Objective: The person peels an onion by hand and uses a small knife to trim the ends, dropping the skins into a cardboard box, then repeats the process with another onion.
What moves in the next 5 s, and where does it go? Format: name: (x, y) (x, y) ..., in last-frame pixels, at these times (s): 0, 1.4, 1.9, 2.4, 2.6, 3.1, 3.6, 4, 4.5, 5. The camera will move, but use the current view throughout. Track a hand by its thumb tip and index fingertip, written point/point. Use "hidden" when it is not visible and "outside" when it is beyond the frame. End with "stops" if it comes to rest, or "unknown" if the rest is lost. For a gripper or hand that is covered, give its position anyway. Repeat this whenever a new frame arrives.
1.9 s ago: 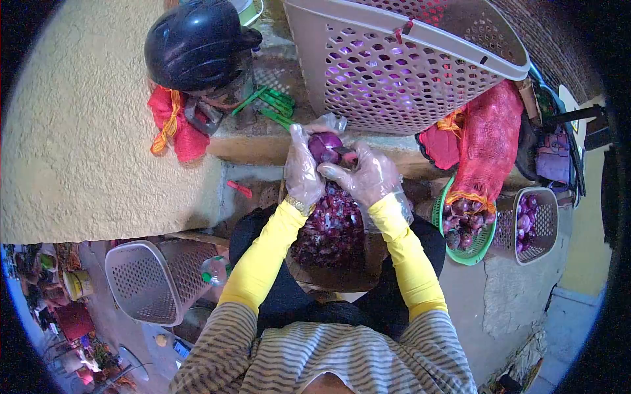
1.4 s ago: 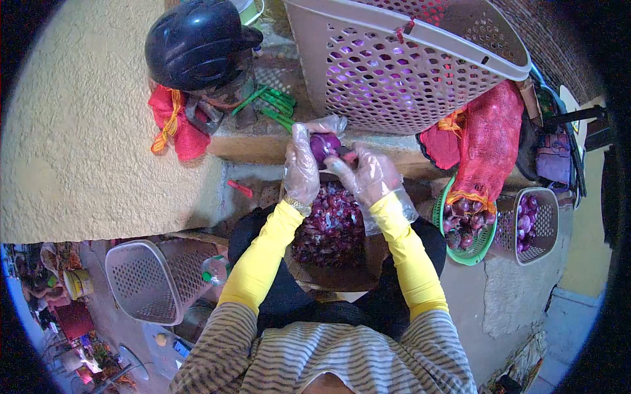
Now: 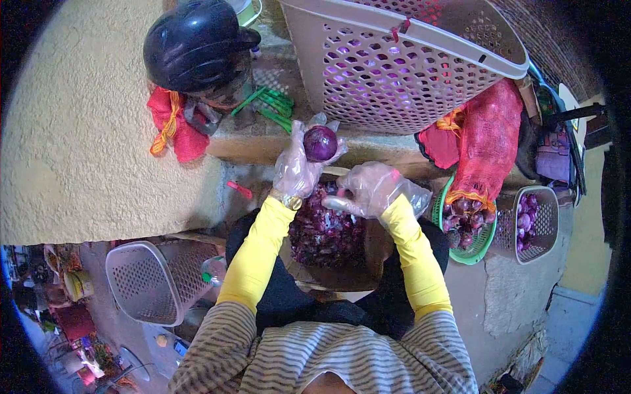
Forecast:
left hand: (293, 123)/(321, 119) (318, 137)/(336, 134) (293, 139)/(316, 135) unknown
right hand: (326, 212)/(346, 194) (350, 207)/(360, 200) (353, 208)/(358, 204) (361, 207)/(356, 203) (353, 204)/(359, 204) (379, 195)/(378, 187) (468, 233)/(476, 234) (456, 236)/(464, 236) (456, 230)/(462, 230) (448, 242)/(455, 231)

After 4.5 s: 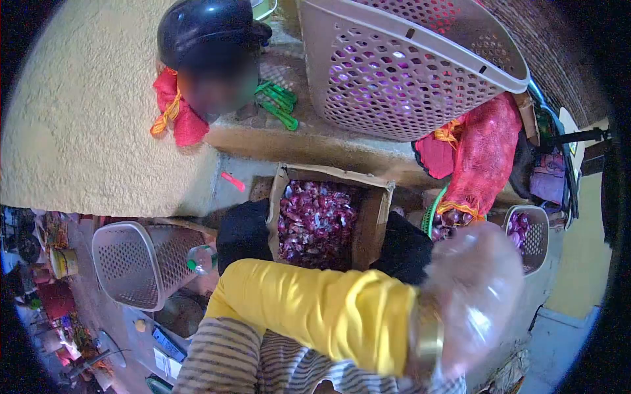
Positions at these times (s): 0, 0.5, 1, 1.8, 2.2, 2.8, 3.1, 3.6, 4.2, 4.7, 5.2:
unpeeled red onion: hidden hidden hidden (338, 162) (332, 163) (335, 166) (334, 165) (332, 157) (335, 161) (327, 157) (322, 157)
small pink utility knife: hidden hidden hidden hidden (373, 171) (374, 172) (364, 168) (365, 184) (371, 176) (364, 190) (362, 215)
left hand: (453, 320)/(461, 295) (345, 233)/(345, 217) (352, 216)/(353, 198) (336, 158)/(350, 156) (320, 144)/(338, 148) (334, 155)/(342, 146) (335, 164)/(340, 147) (336, 164)/(329, 138) (348, 179)/(337, 138) (342, 177)/(328, 134) (332, 175)/(323, 133)
right hand: (445, 241)/(451, 242) (436, 253)/(444, 244) (473, 237)/(477, 228) (389, 165)/(379, 167) (375, 168)/(361, 175) (352, 170)/(357, 165) (349, 166)/(359, 166) (358, 159)/(350, 154) (355, 160)/(348, 161) (368, 156)/(348, 167) (373, 200)/(358, 193)

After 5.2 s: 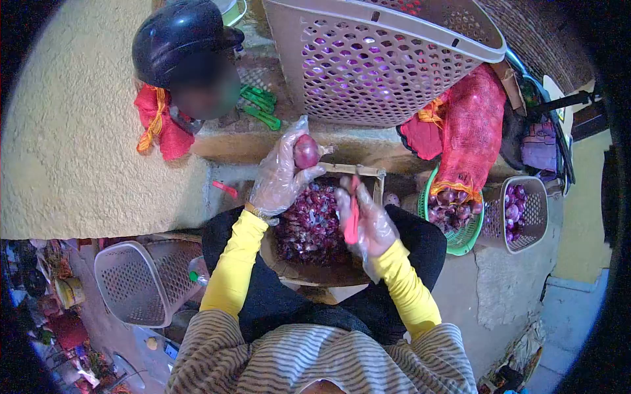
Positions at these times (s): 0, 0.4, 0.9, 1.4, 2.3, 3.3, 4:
unpeeled red onion: (306, 152) (308, 151) (309, 152) (311, 155) (304, 166) (308, 174) (309, 173)
small pink utility knife: (353, 205) (351, 194) (341, 176) (336, 177) (329, 177) hidden hidden
left hand: (318, 168)/(303, 128) (323, 169)/(305, 128) (326, 170)/(305, 125) (328, 169)/(306, 126) (312, 164)/(305, 154) (319, 166)/(311, 165) (318, 165)/(309, 171)
right hand: (363, 188)/(347, 183) (348, 201)/(354, 172) (343, 197)/(354, 159) (334, 204)/(345, 165) (331, 231)/(337, 192) (329, 231)/(344, 190) (331, 229)/(344, 190)

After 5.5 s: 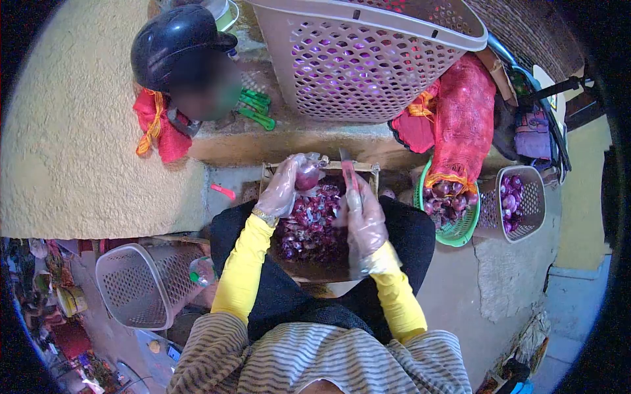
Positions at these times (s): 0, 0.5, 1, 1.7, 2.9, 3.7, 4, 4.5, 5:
unpeeled red onion: (306, 175) (305, 170) (306, 173) (304, 172) (301, 169) (298, 163) (297, 167) (297, 143) (302, 146)
small pink utility knife: (351, 183) (335, 169) (327, 174) (326, 173) hidden (342, 180) (345, 182) (334, 142) (334, 146)
left hand: (300, 157)/(316, 161) (291, 150)/(311, 148) (295, 148)/(318, 152) (285, 147)/(312, 151) (283, 149)/(303, 149) (286, 149)/(296, 144) (287, 148)/(300, 148) (279, 125)/(299, 123) (290, 133)/(299, 121)
right hand: (350, 192)/(351, 174) (332, 164)/(327, 173) (311, 179)/(318, 187) (309, 176)/(325, 190) (331, 162)/(328, 191) (337, 179)/(337, 189) (341, 169)/(328, 173) (307, 159)/(325, 137) (309, 150)/(314, 142)

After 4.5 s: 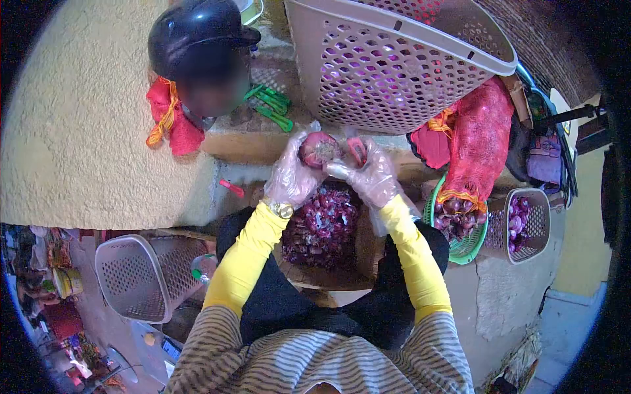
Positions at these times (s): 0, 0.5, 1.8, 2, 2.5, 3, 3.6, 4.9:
unpeeled red onion: (319, 151) (323, 154) (331, 165) (332, 160) (338, 164) (334, 170) (339, 166) (321, 166)
small pink utility knife: (357, 153) (357, 157) (363, 157) (366, 155) (369, 161) (367, 157) (365, 164) (377, 166)
left hand: (302, 131)/(323, 130) (312, 140)/(322, 127) (320, 142)/(342, 157) (332, 150)/(343, 145) (343, 180)/(347, 148) (322, 151)/(344, 170) (334, 180)/(345, 151) (328, 177)/(335, 145)
right hand: (328, 168)/(347, 147) (331, 159)/(336, 151) (343, 160)/(342, 152) (345, 155)/(344, 145) (353, 153)/(351, 151) (345, 161)/(348, 153) (350, 151)/(346, 152) (366, 142)/(364, 149)

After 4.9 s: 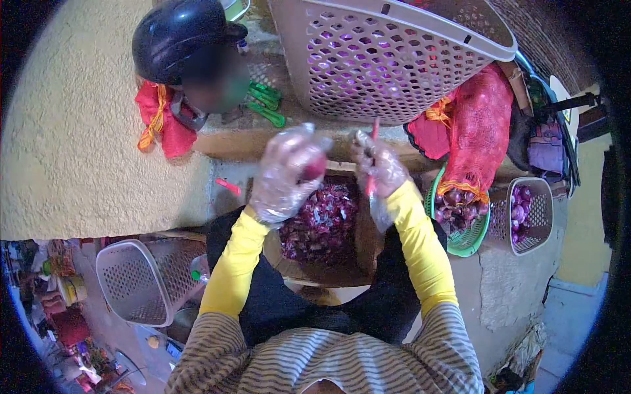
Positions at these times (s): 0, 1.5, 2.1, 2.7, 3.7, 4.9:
unpeeled red onion: (311, 163) (281, 143) (302, 154) (317, 158) (315, 157) (292, 146)
small pink utility knife: (373, 160) (354, 171) (352, 148) (349, 151) (352, 152) (347, 159)
left hand: (319, 174)/(324, 141) (258, 123)/(282, 121) (280, 122)/(316, 135) (311, 134)/(326, 145) (318, 141)/(319, 129) (268, 124)/(294, 125)
right hand: (360, 135)/(358, 142) (340, 192)/(342, 188) (343, 150)/(344, 147) (322, 159)/(331, 152) (331, 155)/(330, 148) (339, 149)/(333, 159)

